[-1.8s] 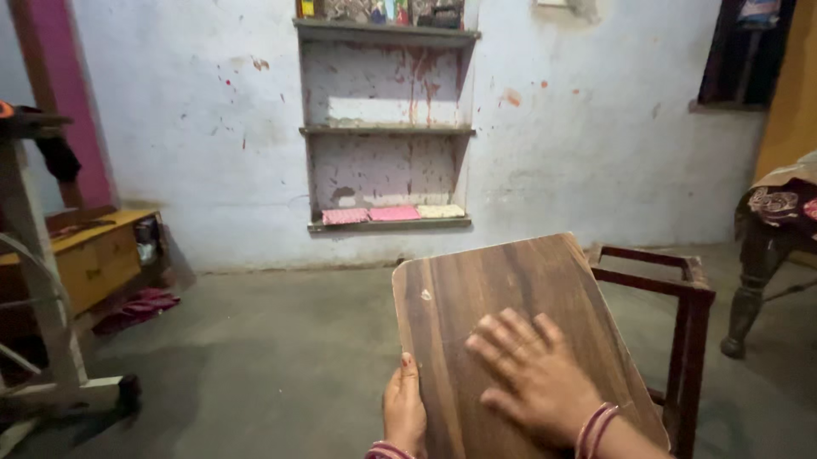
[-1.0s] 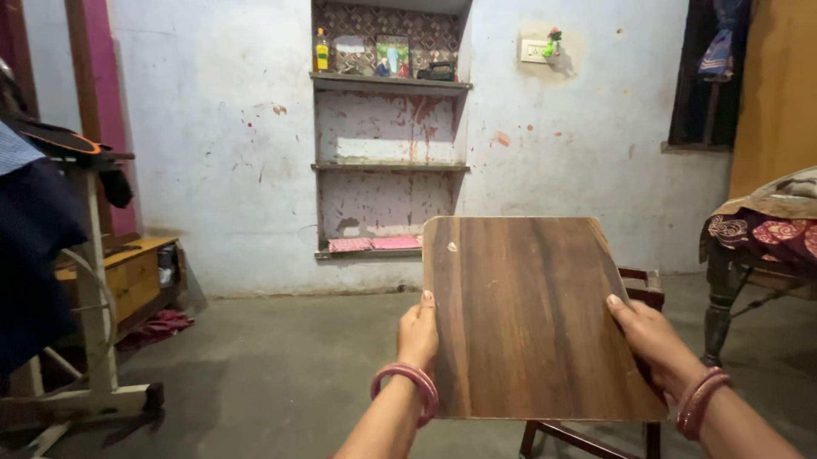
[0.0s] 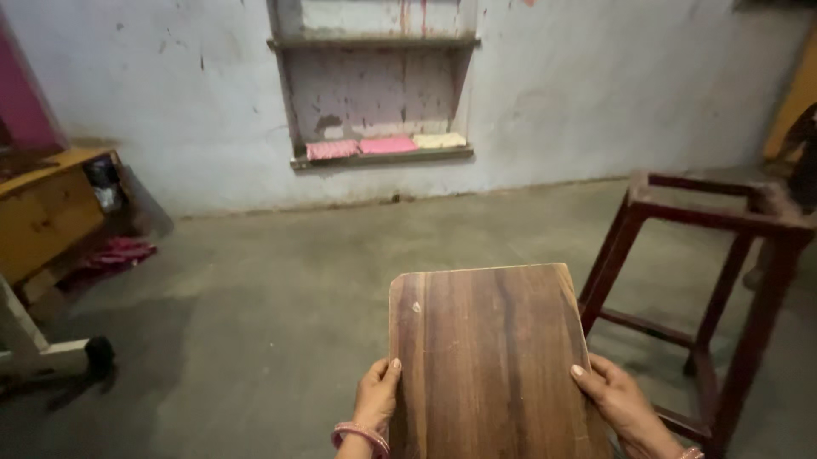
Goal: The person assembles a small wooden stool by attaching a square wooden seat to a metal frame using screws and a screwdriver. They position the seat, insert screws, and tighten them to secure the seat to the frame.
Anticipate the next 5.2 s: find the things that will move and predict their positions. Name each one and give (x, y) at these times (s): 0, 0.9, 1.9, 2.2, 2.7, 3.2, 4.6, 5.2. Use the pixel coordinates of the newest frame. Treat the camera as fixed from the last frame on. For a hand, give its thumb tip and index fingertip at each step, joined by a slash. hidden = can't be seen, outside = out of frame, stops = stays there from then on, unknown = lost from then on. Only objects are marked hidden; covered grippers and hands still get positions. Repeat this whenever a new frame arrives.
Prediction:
square wooden seat board: (492, 370) (489, 425) (473, 416) (476, 409) (449, 432) (456, 442) (453, 448) (453, 448)
left hand: (397, 360)/(401, 360) (383, 395)/(395, 385) (399, 424)/(391, 415) (401, 409)/(390, 406) (382, 434)/(377, 441) (392, 447)/(384, 451) outside/(474, 457) outside/(526, 452)
right hand: (574, 366)/(569, 361) (581, 422)/(555, 421) (536, 449)/(557, 410) (538, 440)/(561, 402) (514, 439)/(523, 408) (521, 448)/(530, 422) outside outside

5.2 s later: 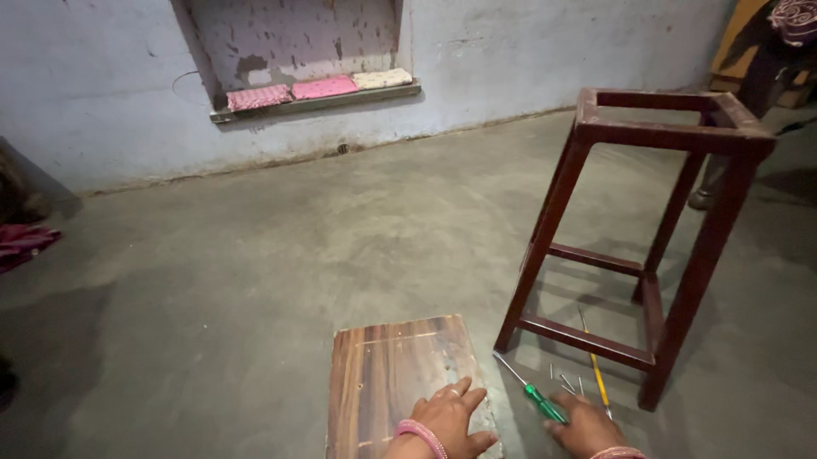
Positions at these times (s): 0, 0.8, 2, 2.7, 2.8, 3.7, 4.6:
silver screw: (567, 381) (570, 380) (508, 386) (509, 384) (506, 385) (515, 399) (495, 387)
left hand: (488, 441)/(477, 392) (469, 374)/(463, 362) (490, 378)/(493, 374) (495, 393)/(496, 397) (492, 395)/(490, 395) (516, 401)/(513, 401) (494, 395)/(505, 395)
right hand: (553, 429)/(555, 401) (577, 386)/(578, 376) (515, 365)/(505, 365) (528, 374)/(521, 366) (550, 358)/(543, 350) (520, 381)/(526, 396) (560, 391)/(557, 387)

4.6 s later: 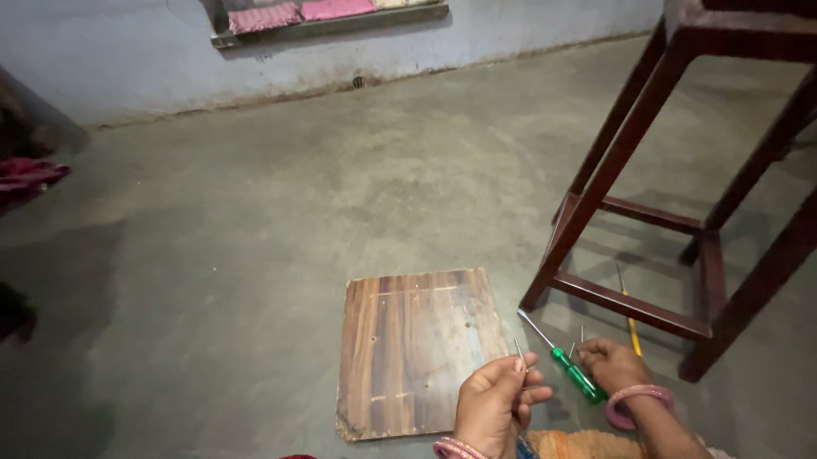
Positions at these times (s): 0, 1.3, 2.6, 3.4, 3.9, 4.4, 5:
silver screw: (520, 353) hidden (526, 372) stops
silver screw: hidden hidden hidden (586, 355) (569, 302) (537, 344) (519, 341)
left hand: (518, 363)/(530, 363) (489, 360)/(493, 353) (498, 369)/(506, 368) (502, 365)/(511, 366) (504, 356)/(511, 354) (528, 339)/(535, 334) (504, 336)/(516, 335)
right hand: (585, 355)/(582, 349) (536, 360)/(535, 354) (574, 347)/(581, 346) (586, 363)/(594, 358) (576, 318)/(570, 321) (554, 343)/(539, 345) (545, 344)/(515, 342)

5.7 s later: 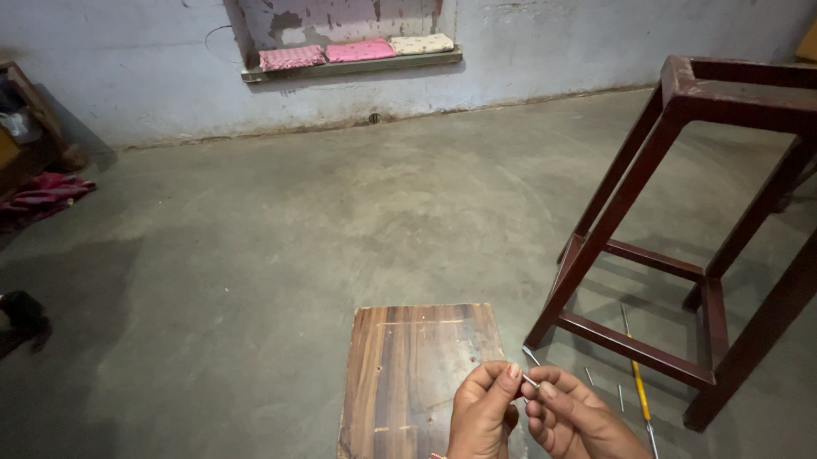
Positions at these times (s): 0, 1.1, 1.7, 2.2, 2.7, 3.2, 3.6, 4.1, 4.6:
square wooden seat board: (424, 382) (424, 382) (421, 388) (427, 371) (438, 335) (426, 345) (439, 327) (471, 273) (510, 286)
silver screw: (529, 380) (552, 425) stops
left hand: (512, 368)/(515, 373) (461, 365)/(467, 371) (363, 406)/(341, 411) (362, 393)/(343, 403) (347, 343)/(344, 354) (322, 289)/(311, 291) (358, 289)/(332, 265) (369, 300)/(362, 288) (373, 307)/(375, 303)
right hand: (546, 386)/(532, 376) (567, 425)/(567, 420) (506, 435)/(518, 427) (502, 382)/(502, 386) (528, 296)/(521, 296) (501, 293)/(517, 284) (537, 307)/(542, 284) (553, 272)/(568, 254) (592, 286)/(607, 276)

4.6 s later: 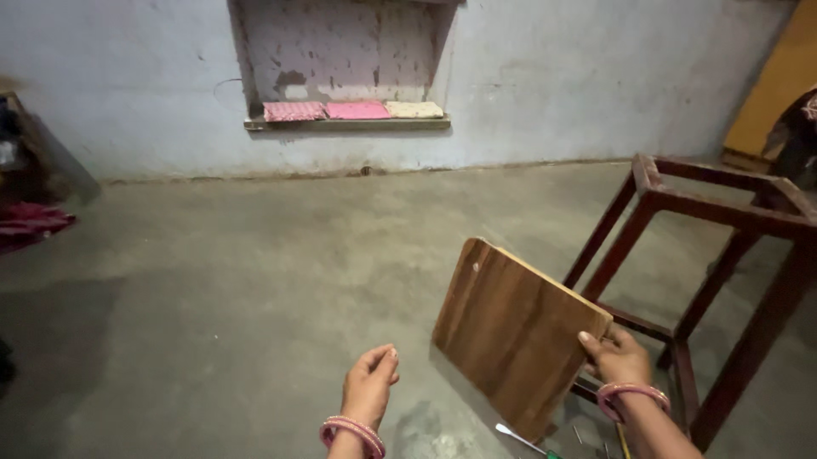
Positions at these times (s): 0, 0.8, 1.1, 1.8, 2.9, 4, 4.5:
square wooden seat board: (513, 337) (514, 343) (518, 343) (516, 346) (544, 337) (544, 326) (544, 326)
left hand: (393, 353)/(390, 350) (402, 364)/(400, 365) (404, 366)/(402, 368) (407, 373)/(405, 377) (426, 387)/(419, 386) (547, 450)/(543, 408) outside/(544, 425)
right hand: (583, 339)/(594, 330) (569, 352)/(577, 346) (560, 356)/(570, 352) (548, 360)/(554, 366) (567, 382)/(607, 357) outside outside

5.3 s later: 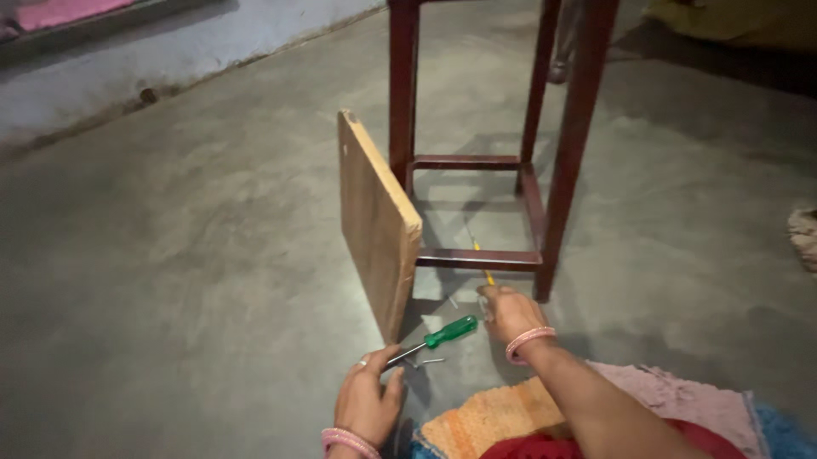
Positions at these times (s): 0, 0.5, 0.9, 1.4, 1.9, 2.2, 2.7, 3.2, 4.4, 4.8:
silver screw: (484, 307) (482, 320) (480, 331) (414, 358) (410, 354) (401, 352) (409, 351) (411, 353) (412, 360) (411, 353)
left hand: (398, 372)/(396, 348) (395, 372)/(392, 355) (394, 386)/(391, 370) (409, 393)/(403, 374) (399, 379)/(397, 370) (394, 367)/(393, 364) (396, 374)/(406, 366) (392, 380)/(403, 371) (396, 368)/(397, 367) (380, 362)/(392, 364)
right hand: (492, 313)/(480, 289) (490, 312)/(482, 309) (480, 316)/(480, 312) (430, 352)/(423, 365) (420, 356)/(411, 369) (425, 346)/(418, 362) (427, 342)/(417, 350) (426, 345)/(420, 350) (420, 343)/(419, 343) (425, 343)/(415, 329)

